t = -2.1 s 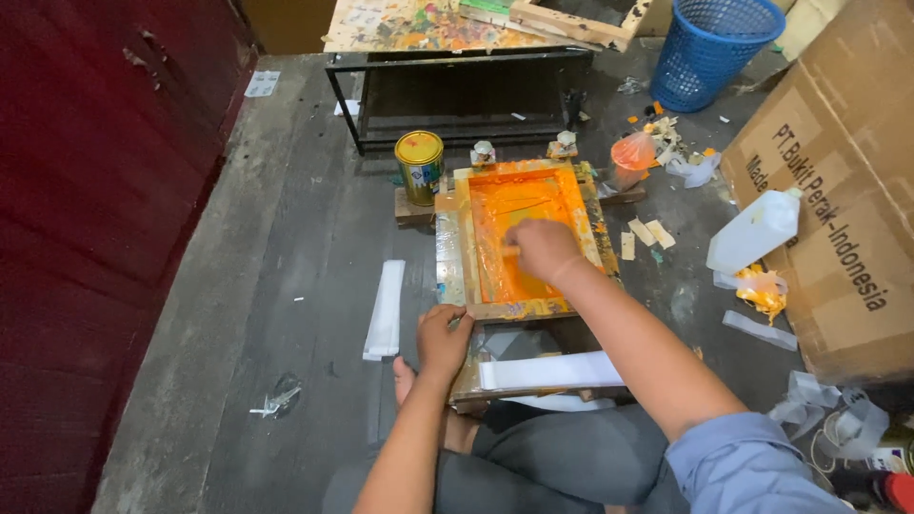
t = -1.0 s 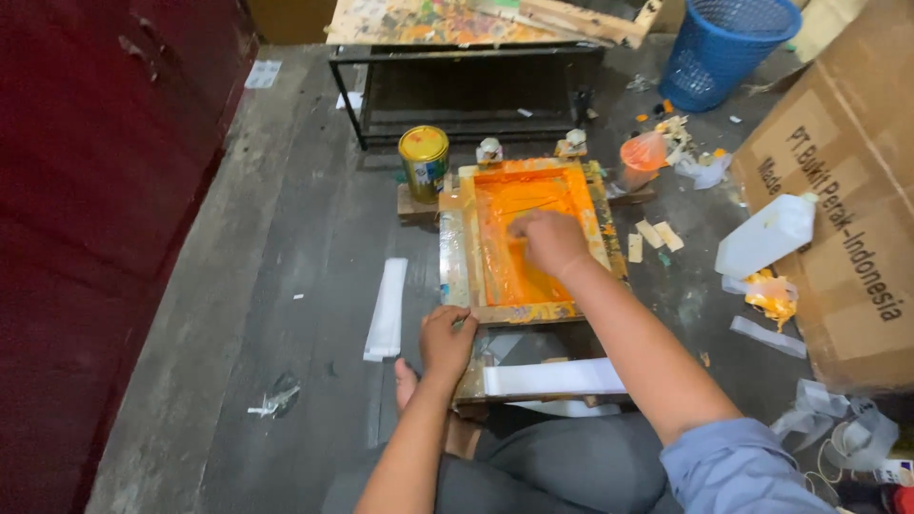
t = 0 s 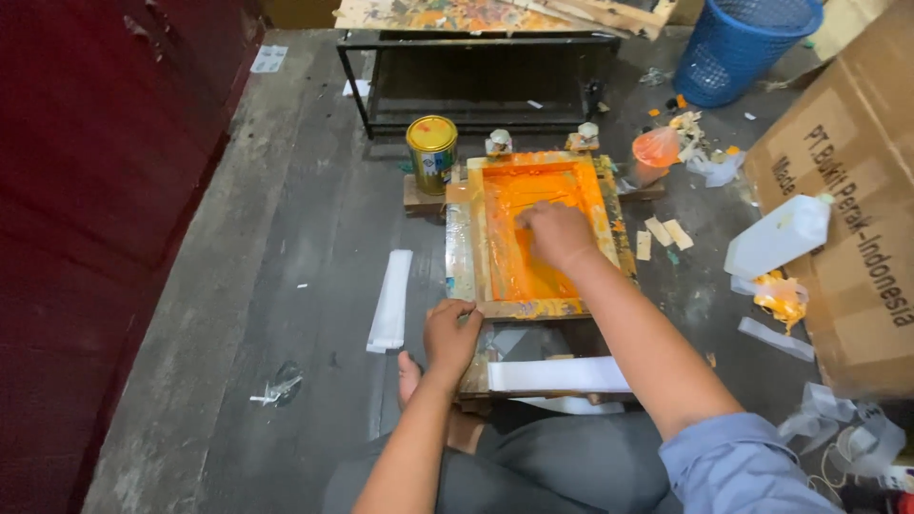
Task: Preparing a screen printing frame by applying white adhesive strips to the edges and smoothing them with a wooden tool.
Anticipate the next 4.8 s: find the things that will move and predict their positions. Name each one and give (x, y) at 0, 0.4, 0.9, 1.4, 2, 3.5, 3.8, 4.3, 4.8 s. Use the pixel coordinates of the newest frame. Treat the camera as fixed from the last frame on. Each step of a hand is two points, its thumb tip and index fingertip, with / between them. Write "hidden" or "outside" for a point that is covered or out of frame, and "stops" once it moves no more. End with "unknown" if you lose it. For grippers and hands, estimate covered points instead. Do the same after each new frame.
orange-inked wooden screen frame: (543, 233) (544, 232) (543, 231) (546, 230) (544, 230) (562, 195) (562, 194) (565, 197) (558, 204)
wooden squeegee: (540, 226) (549, 263) (591, 284) (618, 290) (615, 287) (657, 214) (656, 213) (660, 217) (650, 229)
translucent white strip: hidden hidden hidden hidden hidden (543, 269) (540, 275) (566, 299) (542, 323)
left hand: (478, 314)/(476, 312) (479, 312)/(477, 309) (487, 322)/(473, 308) (486, 323)/(475, 308) (486, 323)/(475, 307) (550, 326)/(546, 298) (531, 326)/(538, 311) (511, 335)/(530, 322) (472, 339)/(474, 331)
right hand: (540, 239)/(527, 229) (548, 273)/(537, 268) (592, 292)/(562, 270) (608, 307)/(594, 282) (598, 318)/(591, 284) (619, 246)/(621, 213) (619, 245)/(621, 212) (621, 248)/(622, 218) (616, 262)/(616, 233)

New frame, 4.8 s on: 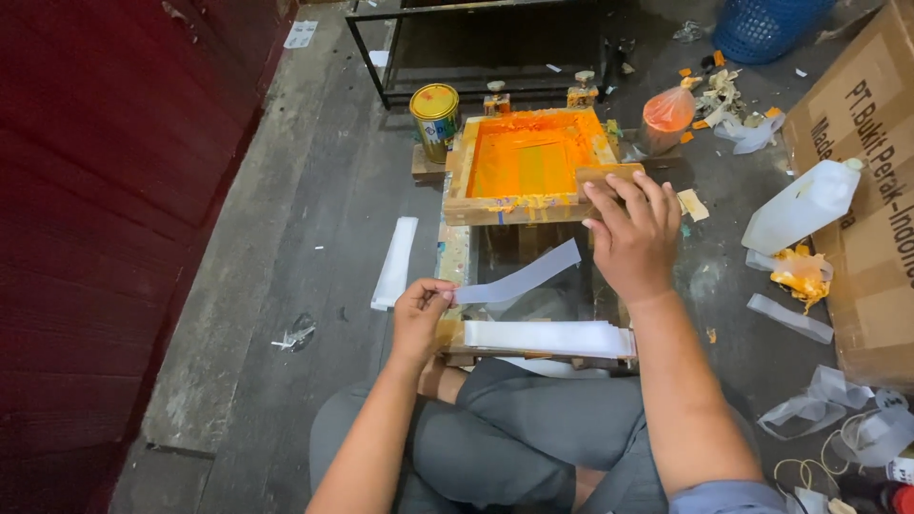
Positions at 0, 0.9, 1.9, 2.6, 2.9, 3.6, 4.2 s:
orange-inked wooden screen frame: (534, 163) (534, 198) stops
wooden squeegee: (608, 181) (594, 256) stops
translucent white strip: (520, 281) (505, 243) (501, 240) (528, 238) (523, 251) (514, 261) (514, 266)
left hand: (451, 295)/(453, 287) (450, 287)/(447, 280) (473, 286)/(467, 281) (483, 295)/(477, 287) (473, 299)/(467, 288) (450, 290)/(447, 282) (464, 300)/(450, 277)
right hand: (587, 219)/(584, 189) (582, 285)/(562, 236) (480, 287)/(485, 288) (535, 236)/(538, 243) (567, 226)/(570, 228) (566, 232)/(569, 222) (563, 240)/(567, 217)

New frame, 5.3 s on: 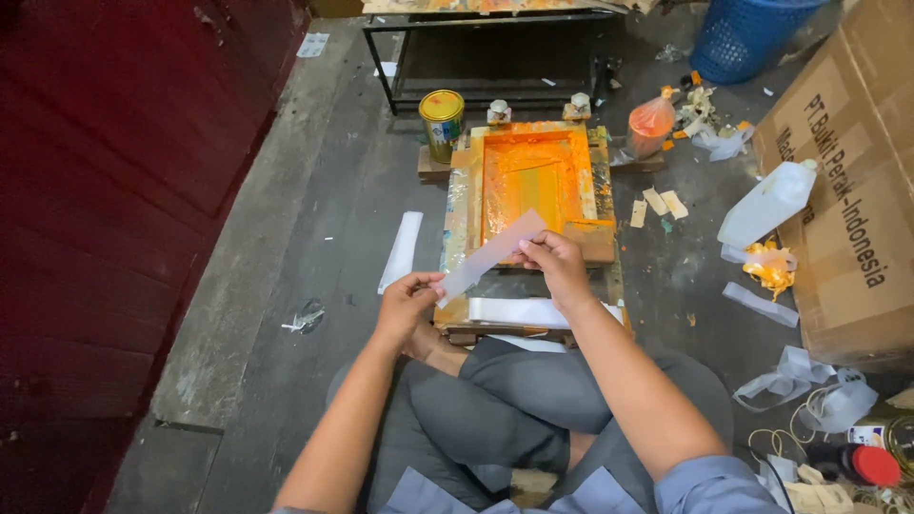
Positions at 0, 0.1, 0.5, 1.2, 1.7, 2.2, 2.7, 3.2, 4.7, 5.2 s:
translucent white strip: (491, 253) (477, 252) (401, 243) (387, 250) (392, 251) (386, 247) (394, 233) hidden hidden hidden
translucent white strip: hidden hidden hidden hidden hidden hidden hidden (538, 303) (538, 297) (539, 245)
left hand: (445, 294)/(442, 276) (427, 291)/(425, 273) (383, 286)/(383, 275) (377, 289)/(380, 280) (386, 289)/(385, 279) (379, 280)/(374, 273) (403, 254)/(402, 253) (490, 303)/(488, 280) (495, 300)/(492, 279) (489, 273)/(487, 267)
right hand: (521, 244)/(526, 249) (506, 242)/(511, 246) (418, 229)/(420, 225) (382, 226)/(405, 215) (376, 235)/(405, 223) (362, 257)/(363, 233) (480, 264)/(474, 252) (549, 298)/(543, 280) (547, 293)/(549, 292) (570, 230)/(576, 216)

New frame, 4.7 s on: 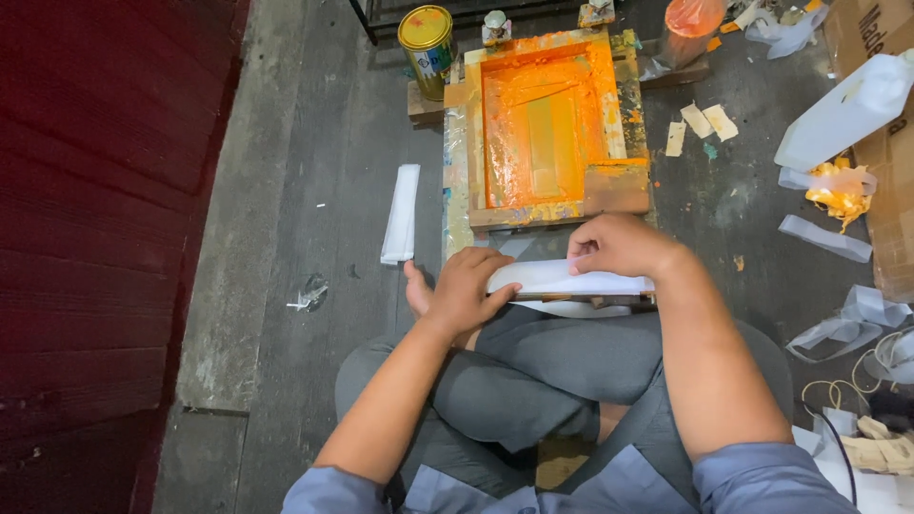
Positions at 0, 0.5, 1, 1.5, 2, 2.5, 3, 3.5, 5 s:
translucent white strip: (568, 276) (566, 214) (524, 193) (528, 195) (553, 196) (556, 201) (558, 201) (564, 209) (515, 211)
left hand: (517, 286)/(512, 260) (508, 253)/(505, 245) (498, 246)/(495, 240) (506, 251)/(500, 244) (514, 256)/(507, 247) (512, 259)/(507, 243) (536, 273)/(523, 239) (506, 258)/(508, 251) (494, 247)/(484, 240)
right hand: (579, 269)/(581, 267) (604, 193)/(611, 173) (517, 243)/(532, 193) (526, 238)/(538, 191) (563, 196)/(580, 163) (589, 171)/(599, 157) (602, 173)/(608, 152) (610, 170)/(586, 152) (493, 252)/(503, 234)

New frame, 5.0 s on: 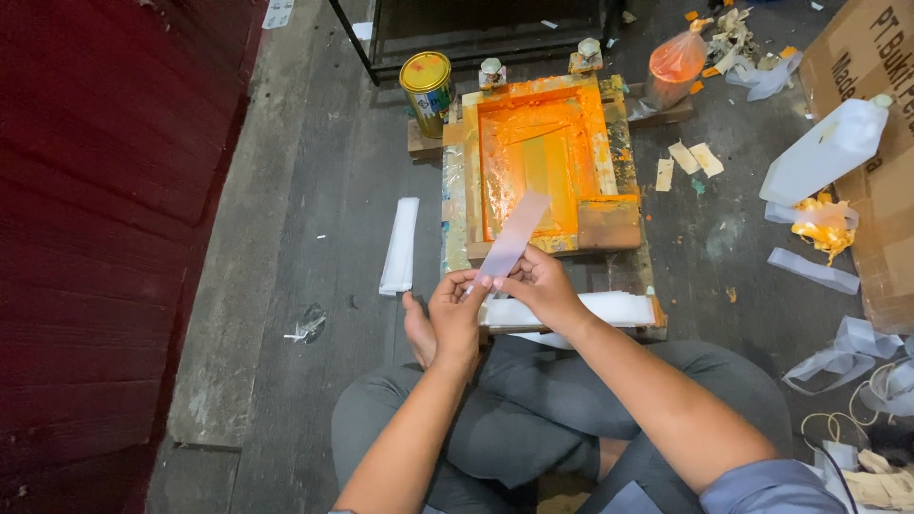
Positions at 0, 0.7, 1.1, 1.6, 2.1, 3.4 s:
orange-inked wooden screen frame: (540, 166) (540, 166) (540, 166) (540, 166) (539, 170) (529, 132)
wooden squeegee: (608, 223) (608, 223) (608, 223) (608, 223) (603, 225) (617, 139)
translucent white strip: (510, 243) (537, 231) (539, 235) (542, 238) (536, 246) (500, 250)
right hand: (489, 282)/(498, 266) (536, 238)/(547, 223) (566, 215)/(576, 205) (568, 214)/(572, 202) (580, 260)/(583, 224) (579, 175)/(595, 174)

